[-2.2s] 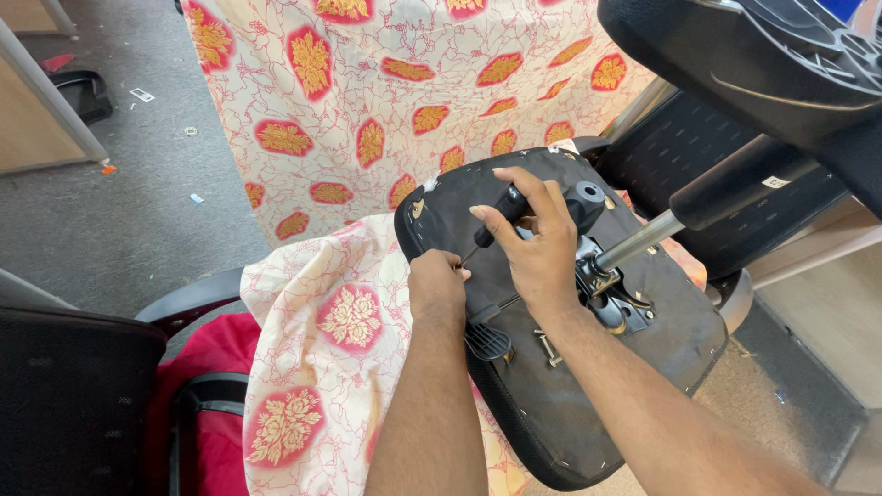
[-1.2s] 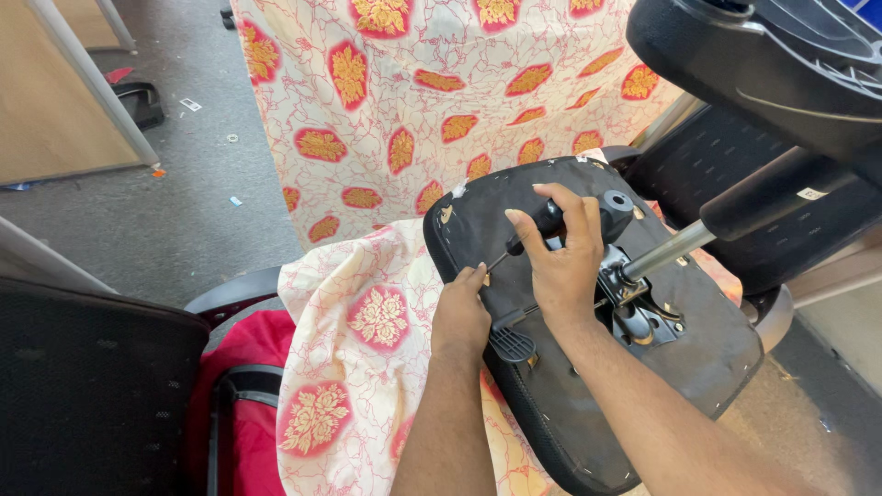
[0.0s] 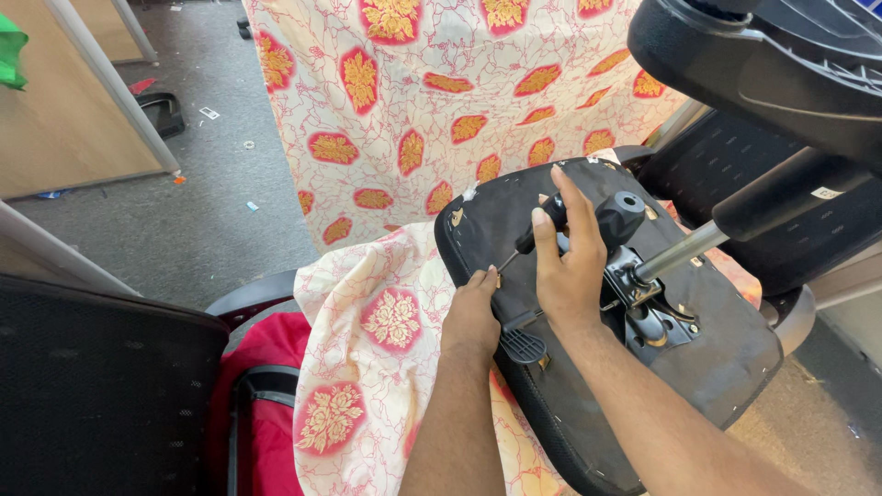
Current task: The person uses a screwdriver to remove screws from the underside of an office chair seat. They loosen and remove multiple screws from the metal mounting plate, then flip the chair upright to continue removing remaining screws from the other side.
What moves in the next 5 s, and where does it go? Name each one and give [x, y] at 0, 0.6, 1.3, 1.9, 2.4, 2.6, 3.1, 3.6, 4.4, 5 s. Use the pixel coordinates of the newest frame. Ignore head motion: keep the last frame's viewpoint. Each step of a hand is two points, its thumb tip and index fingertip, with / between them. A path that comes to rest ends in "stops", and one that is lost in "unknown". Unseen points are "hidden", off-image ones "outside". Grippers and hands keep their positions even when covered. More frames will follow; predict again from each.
left hand: [479, 312]/[494, 266] [481, 306]/[493, 267] [480, 307]/[492, 267] [480, 307]/[491, 268] [481, 305]/[490, 266] [481, 308]/[490, 266] [508, 294]/[491, 272] [517, 301]/[475, 271] stops
right hand: [538, 219]/[558, 180] [542, 225]/[561, 187] [513, 216]/[533, 186] [515, 208]/[522, 171] [538, 211]/[539, 176] [516, 214]/[533, 188] [508, 213]/[525, 189] [518, 213]/[542, 184] [525, 215]/[542, 174] [521, 212]/[538, 175]

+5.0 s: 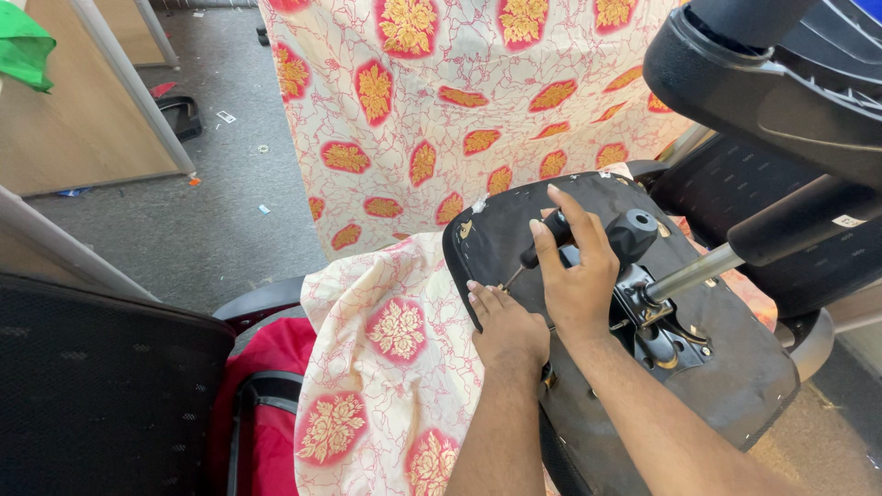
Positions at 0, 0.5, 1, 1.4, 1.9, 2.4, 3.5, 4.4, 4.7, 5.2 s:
right hand: [535, 228]/[553, 191] [528, 229]/[551, 189] [533, 231]/[554, 195] [552, 227]/[569, 198] [552, 239]/[562, 211] [550, 229]/[566, 195] [548, 235]/[563, 196] [538, 236]/[550, 193] [525, 240]/[550, 211] [521, 238]/[545, 209]

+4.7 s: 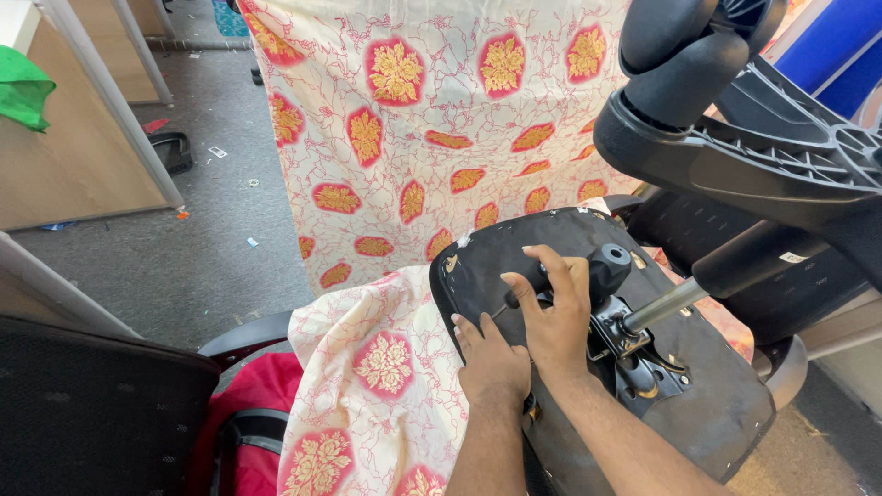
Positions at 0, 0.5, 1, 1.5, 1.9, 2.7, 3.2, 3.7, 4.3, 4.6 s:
right hand: [506, 275]/[529, 247] [502, 273]/[524, 246] [504, 270]/[528, 241] [501, 266]/[515, 243] [515, 274]/[539, 235] [507, 274]/[529, 243] [504, 267]/[527, 244] [511, 266]/[533, 246] [515, 265]/[532, 227] [504, 274]/[520, 242]

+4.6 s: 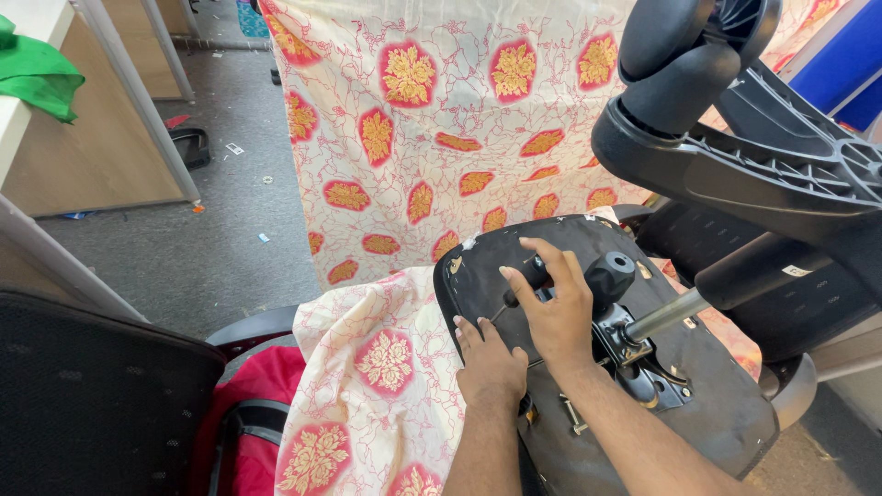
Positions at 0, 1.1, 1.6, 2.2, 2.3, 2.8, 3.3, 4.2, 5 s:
right hand: [508, 275]/[525, 244] [510, 275]/[522, 257] [518, 273]/[529, 243] [521, 264]/[526, 246] [523, 260]/[527, 245] [522, 265]/[533, 257] [521, 273]/[537, 251] [513, 270]/[529, 239] [509, 270]/[528, 255]

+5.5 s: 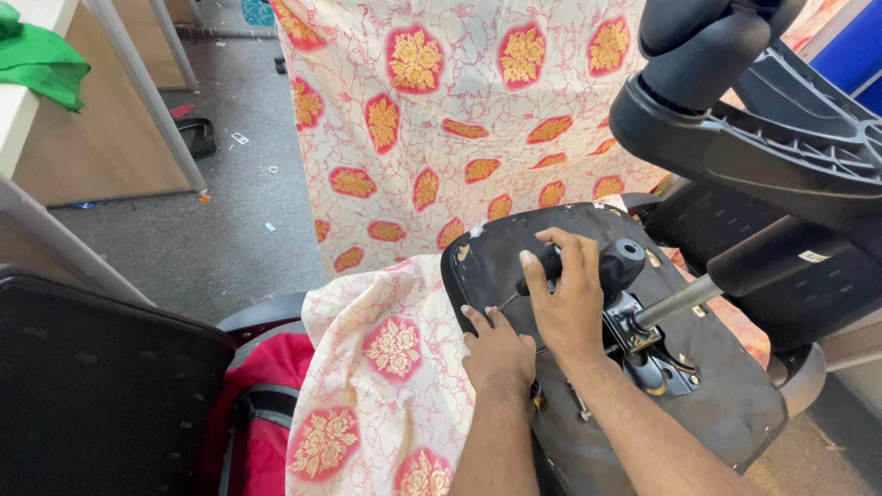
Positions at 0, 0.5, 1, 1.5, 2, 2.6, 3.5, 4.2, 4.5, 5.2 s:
right hand: [528, 257]/[542, 232] [535, 251]/[549, 236] [528, 250]/[557, 233] [515, 254]/[530, 235] [527, 256]/[551, 235] [529, 253]/[548, 234] [534, 260]/[551, 247] [535, 249]/[547, 233] [537, 263]/[549, 236] [532, 243]/[552, 219]

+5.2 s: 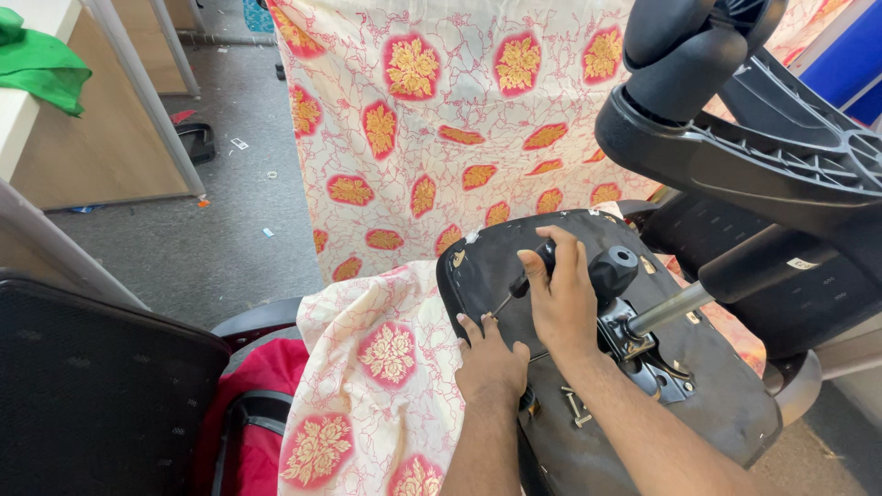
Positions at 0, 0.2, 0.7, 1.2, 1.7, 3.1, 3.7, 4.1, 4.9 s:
right hand: [525, 254]/[545, 229] [533, 250]/[545, 219] [536, 258]/[549, 234] [536, 270]/[545, 230] [535, 260]/[544, 225] [524, 274]/[538, 235] [509, 275]/[533, 250] [509, 276]/[529, 240] [527, 269]/[541, 232]

